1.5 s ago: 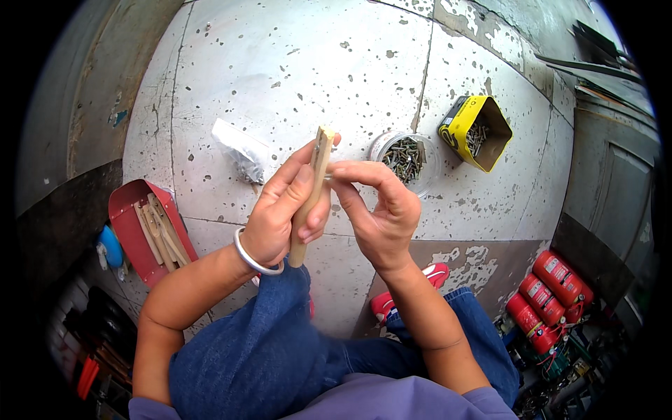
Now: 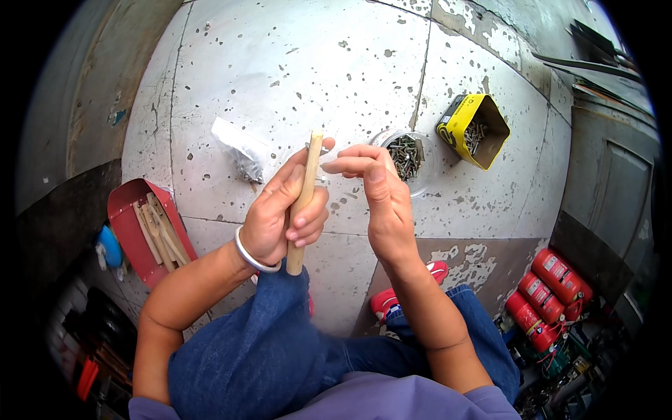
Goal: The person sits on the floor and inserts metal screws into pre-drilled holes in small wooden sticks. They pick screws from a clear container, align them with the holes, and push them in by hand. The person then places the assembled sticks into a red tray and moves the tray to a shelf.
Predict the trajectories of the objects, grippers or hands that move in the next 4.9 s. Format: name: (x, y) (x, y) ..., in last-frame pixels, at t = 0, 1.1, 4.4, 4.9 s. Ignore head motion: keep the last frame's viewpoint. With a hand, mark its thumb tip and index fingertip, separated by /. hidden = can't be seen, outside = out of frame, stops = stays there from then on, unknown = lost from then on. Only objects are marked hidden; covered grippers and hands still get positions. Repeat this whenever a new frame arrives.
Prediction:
left hand: (294, 160)/(333, 143) (303, 168)/(340, 152) (232, 151)/(225, 126) (255, 176)/(260, 154)
right hand: (369, 166)/(331, 175) (379, 170)/(335, 178) (557, 308)/(608, 245) (490, 167)/(489, 161)

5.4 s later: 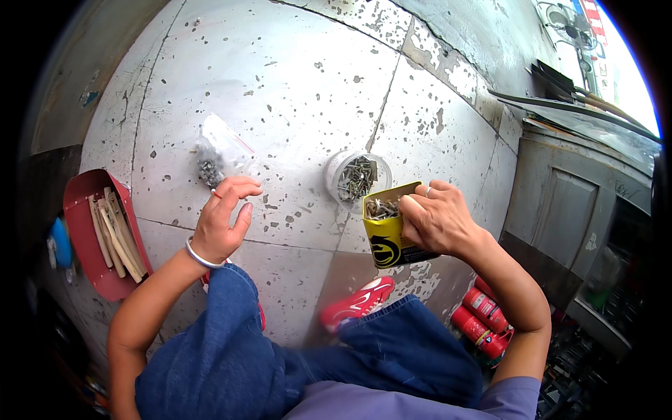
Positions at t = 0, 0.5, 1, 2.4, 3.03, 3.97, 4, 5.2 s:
clear round container of screws: (357, 178) (357, 178) (357, 178) (245, 259) (108, 290) (43, 264) (46, 269) (87, 276)
yellow and black square tin: (397, 226) (385, 207) (386, 198) (294, 103) (159, 264) hidden hidden hidden
left hand: (246, 207)/(255, 193) (241, 205)/(251, 193) (237, 205)/(250, 194) (217, 284)/(206, 238) (101, 321)/(102, 288) (46, 286)/(45, 271) (48, 287)/(47, 272) (91, 293)/(89, 286)
right hand: (408, 218)/(414, 211) (378, 175)/(389, 171) (381, 163)/(387, 161) (329, 128)/(325, 127) (96, 197)/(67, 184) (48, 295)/(35, 282) (49, 297)/(37, 286) (165, 319)/(173, 325)

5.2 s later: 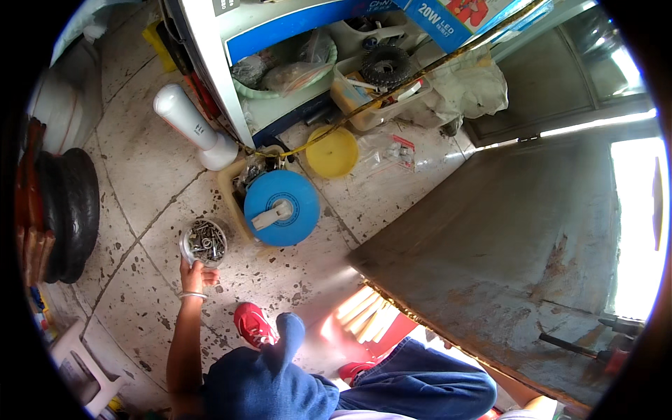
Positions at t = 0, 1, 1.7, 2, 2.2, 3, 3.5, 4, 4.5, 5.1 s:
clear round container of screws: (205, 243) (250, 215) (297, 36) (296, 31) (286, 34) (282, 44) stops
beige bin with blue round reel: (275, 204) (275, 204) (275, 204) (275, 204) (275, 204) (277, 203) (280, 217) (313, 145) (330, 62) (314, 40)
left hand: (196, 261)/(190, 250) (220, 241)/(215, 198) (283, 41)/(277, 45) (280, 23)/(269, 26) (265, 30)/(248, 32) (238, 222)/(238, 217) (246, 240)/(242, 235) (246, 189)/(247, 179) (271, 101)/(286, 93) (277, 46)/(276, 47)
right hand: (433, 341)/(431, 346) (310, 227)/(313, 213) (319, 273)/(319, 259) (312, 273)/(310, 260) (311, 272)/(310, 258) (314, 218)/(318, 209) (326, 241)/(327, 227) (358, 198)/(357, 178) (365, 107)/(369, 93) (299, 235)/(311, 210)

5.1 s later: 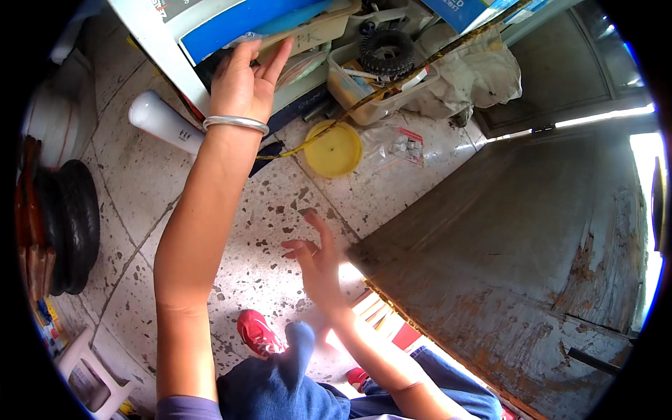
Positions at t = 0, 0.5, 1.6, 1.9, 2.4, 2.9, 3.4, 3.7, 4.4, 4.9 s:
clear box with saw blades: (381, 72) (381, 72) (375, 89) (304, 74) (253, 56) hidden hidden hidden hidden hidden
round yellow lid: (333, 149) (333, 149) (333, 149) (333, 149) (333, 149) (335, 144) (396, 128) (384, 64) stops
clear plastic bags with red strip and label: (402, 146) (402, 146) (402, 146) (402, 146) (402, 146) (402, 146) (402, 146) (402, 146) (407, 149) (389, 158)
left hand: (257, 38)/(257, 39) outside (347, 122)/(347, 126) (300, 122)/(298, 124) (263, 51)/(265, 65) (351, 160)/(350, 152) (364, 157)/(373, 150) (394, 117)/(399, 110) (399, 146)/(396, 143) (365, 149)/(364, 149)
right hand: (299, 244)/(312, 215) (292, 274)/(300, 248) (304, 285)/(310, 259) (298, 238)/(308, 211) (284, 288)/(289, 265) (297, 277)/(303, 257) (314, 277)/(319, 261) (310, 289)/(315, 273) (308, 307)/(312, 294) (297, 303)/(302, 288)

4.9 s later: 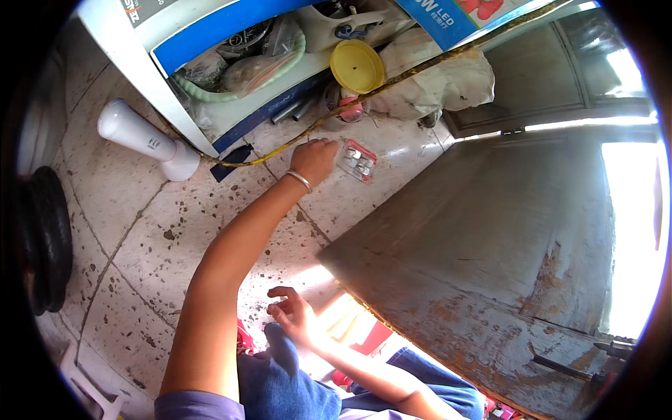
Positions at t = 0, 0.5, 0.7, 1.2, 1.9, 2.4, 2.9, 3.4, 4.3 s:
clear plastic bags with red strip and label: (356, 161) (359, 164) (356, 160) (308, 181) (279, 182) (278, 94) (265, 35) (269, 31) (249, 51)
left hand: (331, 150)/(330, 150) (341, 169)/(347, 141) (337, 174)/(331, 162) (295, 174)/(298, 169) (252, 189)/(250, 199) (248, 49)/(258, 51) (254, 60)/(251, 50) (267, 58)/(270, 36) (313, 276)/(322, 271)
right hand: (271, 308)/(274, 293) (283, 309)/(286, 296) (276, 308)/(279, 295) (275, 290)/(276, 279) (266, 307)/(267, 297) (256, 312)/(256, 302) (256, 315)/(255, 305) (275, 334)/(273, 321) (460, 299)/(460, 295)

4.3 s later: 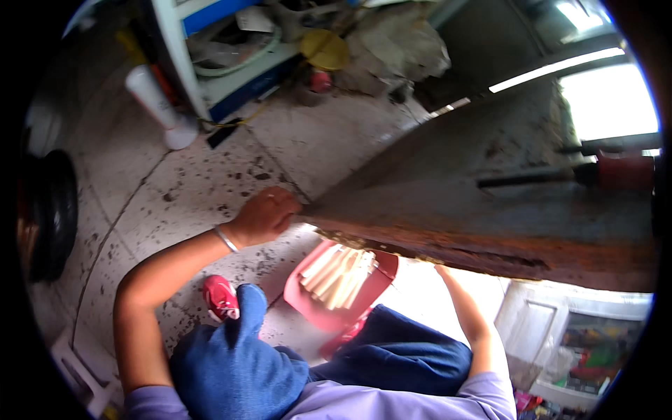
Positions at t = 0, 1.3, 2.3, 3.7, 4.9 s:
yellow and black square tin: hidden (246, 139) (268, 126) (189, 163) (234, 144)
worn gray door: (504, 194) (504, 194) (504, 194) (460, 130) (333, 78)
dark blue scraper: (223, 133) (223, 133) (234, 151) (188, 157) (188, 157)
left hand: (290, 217)/(297, 209) (221, 197)/(219, 187) (236, 160)/(221, 150) (194, 197)/(190, 193) (226, 182)/(224, 168)
right hand: (454, 268)/(454, 265) (252, 169)/(256, 166) (272, 156)/(274, 148) (298, 163)/(296, 167) (399, 263)/(406, 254)

